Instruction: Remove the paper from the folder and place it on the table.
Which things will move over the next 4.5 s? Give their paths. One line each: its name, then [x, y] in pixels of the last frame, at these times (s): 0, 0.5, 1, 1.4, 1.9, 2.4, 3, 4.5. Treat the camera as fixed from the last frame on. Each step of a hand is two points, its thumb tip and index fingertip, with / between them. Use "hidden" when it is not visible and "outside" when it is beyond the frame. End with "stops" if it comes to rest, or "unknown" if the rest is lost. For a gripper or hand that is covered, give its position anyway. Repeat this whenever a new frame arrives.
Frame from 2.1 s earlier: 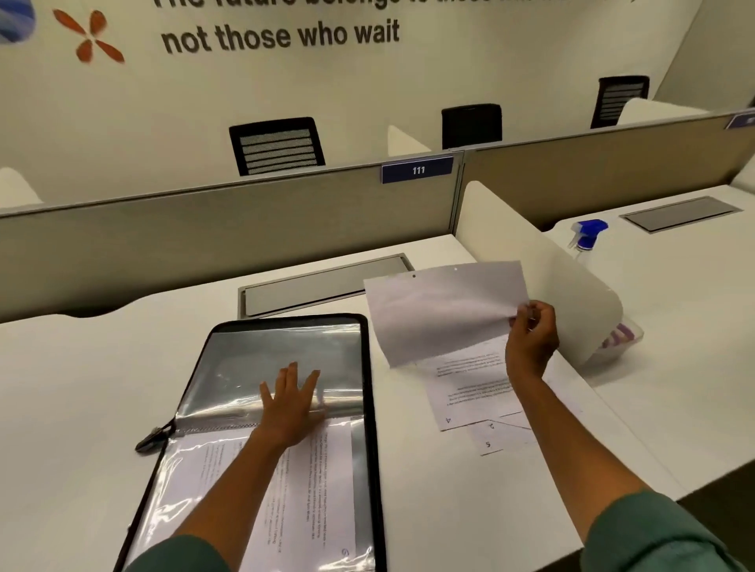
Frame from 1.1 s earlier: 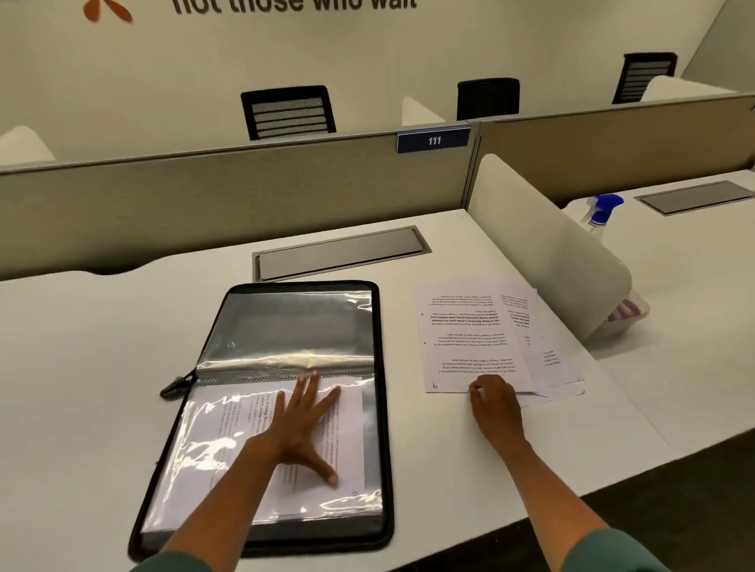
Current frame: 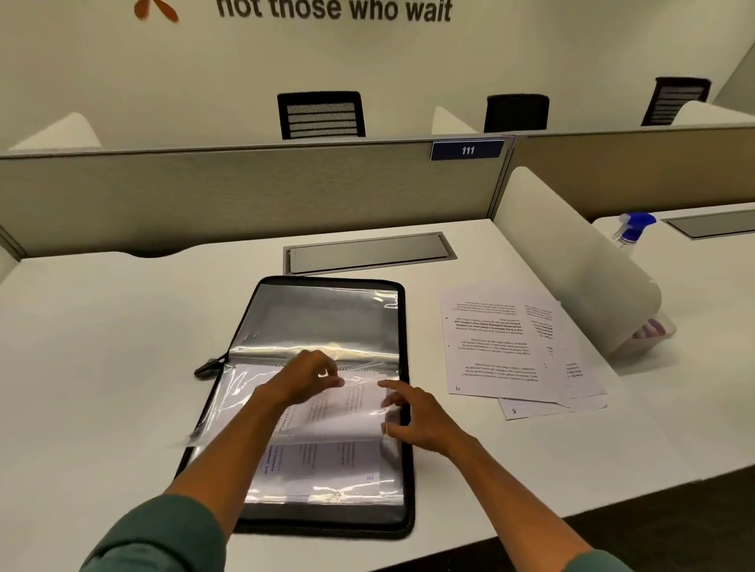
printed paper sheet: [313, 407] [319, 381] [310, 346] [325, 327] [395, 314] [488, 315] [497, 280] [480, 338]
left hand: [343, 383]/[336, 381] [350, 335]/[333, 356] [335, 333]/[331, 328] [325, 304]/[327, 301] [323, 283]/[319, 282] [321, 277]/[322, 287] [359, 349]/[352, 309] [356, 447]/[353, 397]
right hand: [384, 427]/[378, 384] [365, 369]/[375, 336] [372, 332]/[388, 319] [391, 324]/[394, 319] [467, 301]/[467, 300] [571, 304]/[573, 306] [531, 322]/[526, 312] [376, 409]/[387, 372]

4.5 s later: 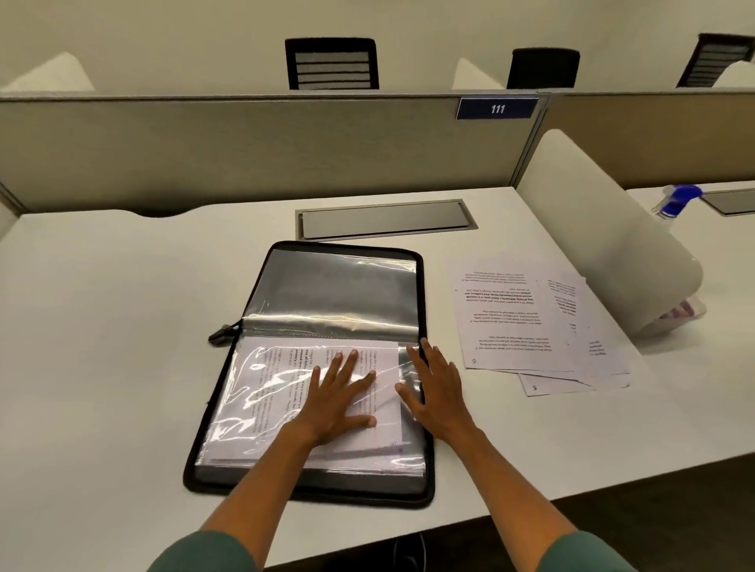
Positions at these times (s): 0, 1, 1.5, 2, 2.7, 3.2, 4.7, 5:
printed paper sheet: [307, 395] [345, 344] [345, 320] [420, 298] [575, 262] [558, 281] [512, 315] [512, 315]
left hand: [377, 419]/[373, 369] [374, 286]/[352, 311] [349, 290]/[346, 282] [355, 260]/[349, 255] [366, 234]/[368, 246] [393, 311]/[384, 251] [386, 468]/[383, 377] [386, 454]/[384, 381]
right hand: [398, 382]/[409, 345] [391, 319]/[387, 313] [395, 296]/[406, 286] [490, 263]/[490, 262] [661, 244]/[662, 250] [528, 327]/[530, 314] [394, 387]/[405, 341] [390, 392]/[402, 349]

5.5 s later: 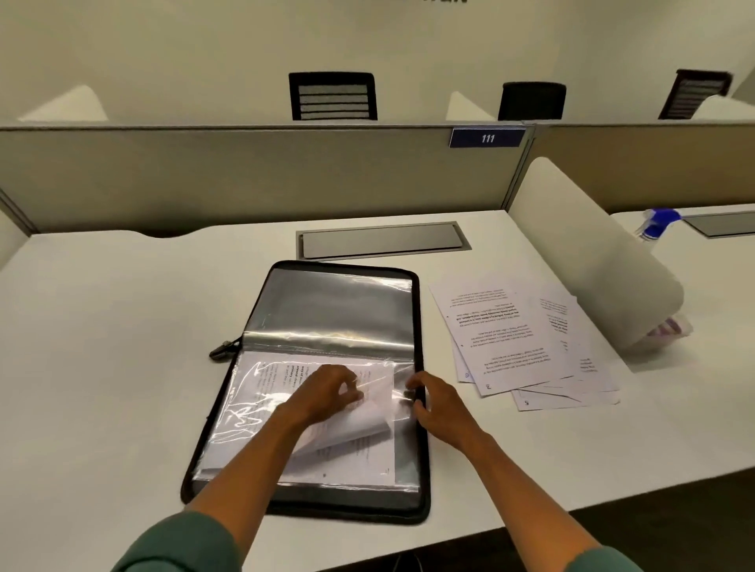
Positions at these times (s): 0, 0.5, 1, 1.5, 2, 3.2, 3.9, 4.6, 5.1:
printed paper sheet: [313, 407] [320, 382] [315, 335] [326, 329] [358, 314] [532, 291] [500, 330] stops
left hand: [361, 394]/[353, 392] [367, 338]/[339, 349] [334, 306]/[328, 306] [332, 301]/[328, 302] [318, 284]/[317, 284] [336, 273]/[333, 273] [367, 353]/[351, 315] [368, 357]/[345, 308] [326, 465]/[313, 384]
right hand: [413, 403]/[406, 386] [376, 360]/[382, 354] [396, 319]/[386, 322] [405, 325]/[391, 318] [429, 313]/[432, 306] [587, 306]/[584, 295] [513, 390]/[507, 368] [420, 345]/[438, 308] [342, 436]/[344, 372]

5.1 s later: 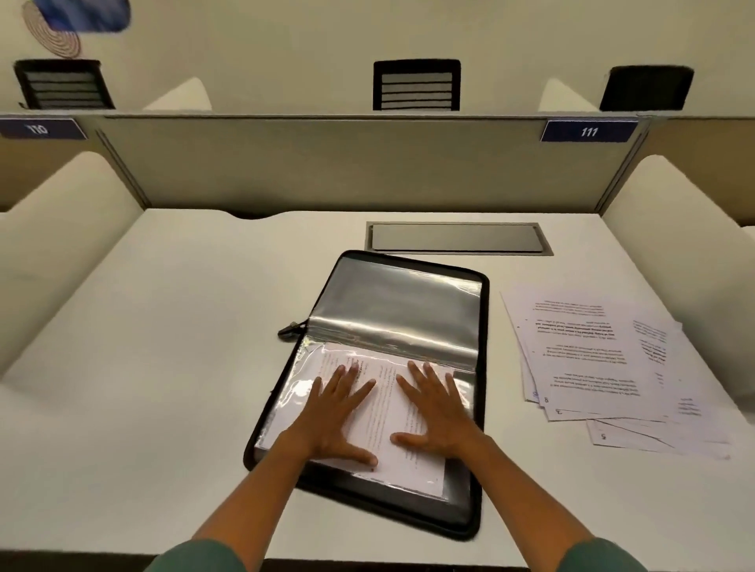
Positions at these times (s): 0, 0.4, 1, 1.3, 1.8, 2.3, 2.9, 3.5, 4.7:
printed paper sheet: [368, 413] [368, 413] [368, 400] [371, 390] [377, 338] [390, 320] [385, 324] [386, 323] [600, 293]
left hand: [375, 462]/[370, 379] [372, 446]/[370, 389] [374, 426]/[372, 397] [396, 433]/[388, 382] [415, 331]/[405, 330] [439, 298]/[433, 298] [430, 298]/[423, 300] [434, 298]/[426, 297] [428, 273]/[421, 272]
right hand: [393, 436]/[402, 372] [399, 427]/[410, 374] [425, 462]/[421, 412] [446, 405]/[443, 402] [462, 348]/[478, 343] [488, 348]/[476, 342] [478, 332]/[482, 319] [458, 330]/[468, 306] [701, 319]/[704, 317]

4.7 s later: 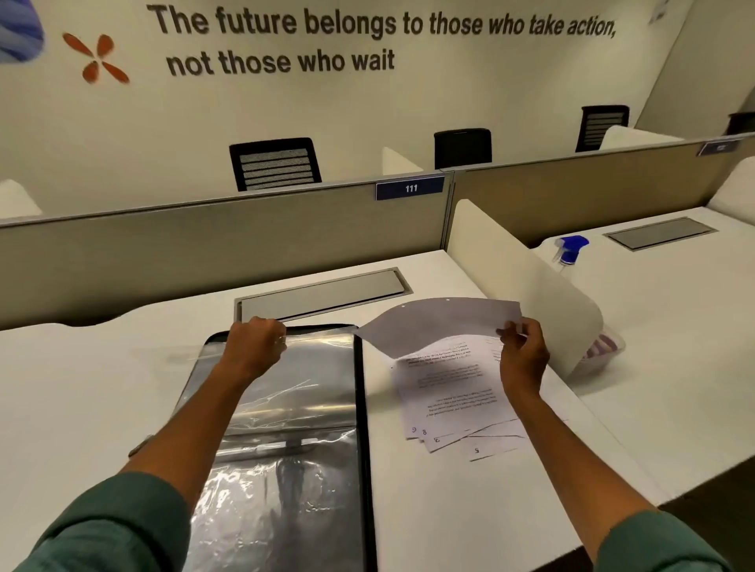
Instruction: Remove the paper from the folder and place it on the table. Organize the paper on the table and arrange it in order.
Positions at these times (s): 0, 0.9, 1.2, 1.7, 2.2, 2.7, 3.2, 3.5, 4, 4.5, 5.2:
printed paper sheet: [439, 321] [442, 373] [436, 373] hidden hidden hidden hidden hidden hidden hidden hidden
stack of printed papers: [478, 407] [478, 407] [478, 407] [462, 363] [459, 355] [452, 349] [454, 348] [452, 350] [452, 347] [470, 319] [421, 294]
left hand: [284, 341]/[278, 342] [278, 354]/[275, 342] [342, 362]/[335, 360] [422, 371]/[400, 370] [433, 386]/[407, 374] [430, 381]/[406, 371] [428, 378]/[405, 370] [427, 380]/[400, 369] [420, 383]/[393, 358] [432, 312]/[458, 258] [389, 287]/[383, 275]
right hand: [507, 325]/[509, 323] [462, 431]/[453, 421] [486, 399]/[489, 390] [510, 382]/[543, 376] [500, 364]/[512, 371] [478, 368]/[497, 374] [483, 363]/[504, 368] [483, 364]/[494, 376] [481, 369]/[490, 362] [479, 310]/[482, 310] [415, 242]/[402, 214]

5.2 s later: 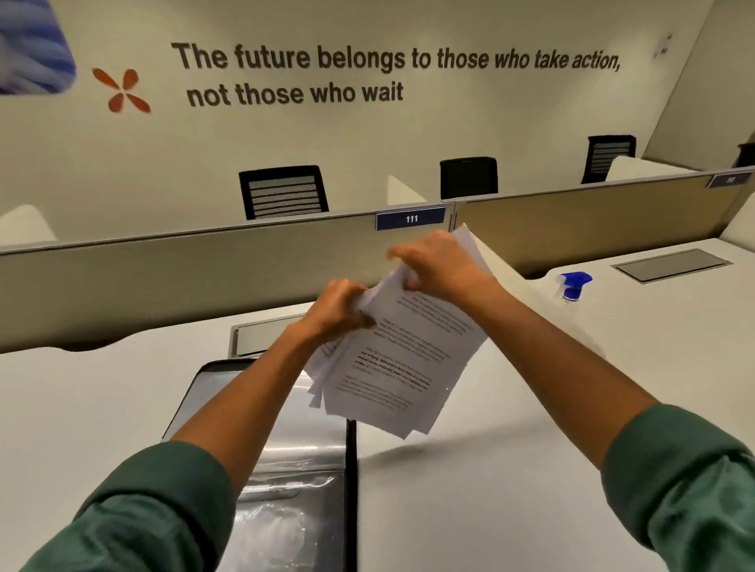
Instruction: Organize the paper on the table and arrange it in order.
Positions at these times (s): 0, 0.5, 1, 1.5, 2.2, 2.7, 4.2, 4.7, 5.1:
black zip folder with clear sleeves: [277, 466] [277, 466] [277, 466] [277, 466] [277, 466] [277, 466] [307, 545] [455, 508] [498, 492]
stack of printed papers: [395, 348] [299, 313] [242, 317] [218, 330] [206, 347] [179, 359] [242, 472] [358, 463] [401, 452]
left hand: [375, 325]/[370, 313] [275, 333]/[261, 323] [215, 356]/[198, 351] [196, 375]/[177, 372] [183, 388]/[161, 385] [162, 402]/[141, 403] [195, 477]/[188, 468] [315, 465]/[303, 459] [359, 449]/[348, 442]
right hand: [403, 280]/[390, 252] [313, 332]/[331, 306] [293, 418]/[297, 426] [280, 415]/[282, 429] [272, 426]/[275, 419] [246, 436]/[264, 425] [379, 458]/[400, 443] [477, 426]/[492, 415] [504, 416]/[520, 407]

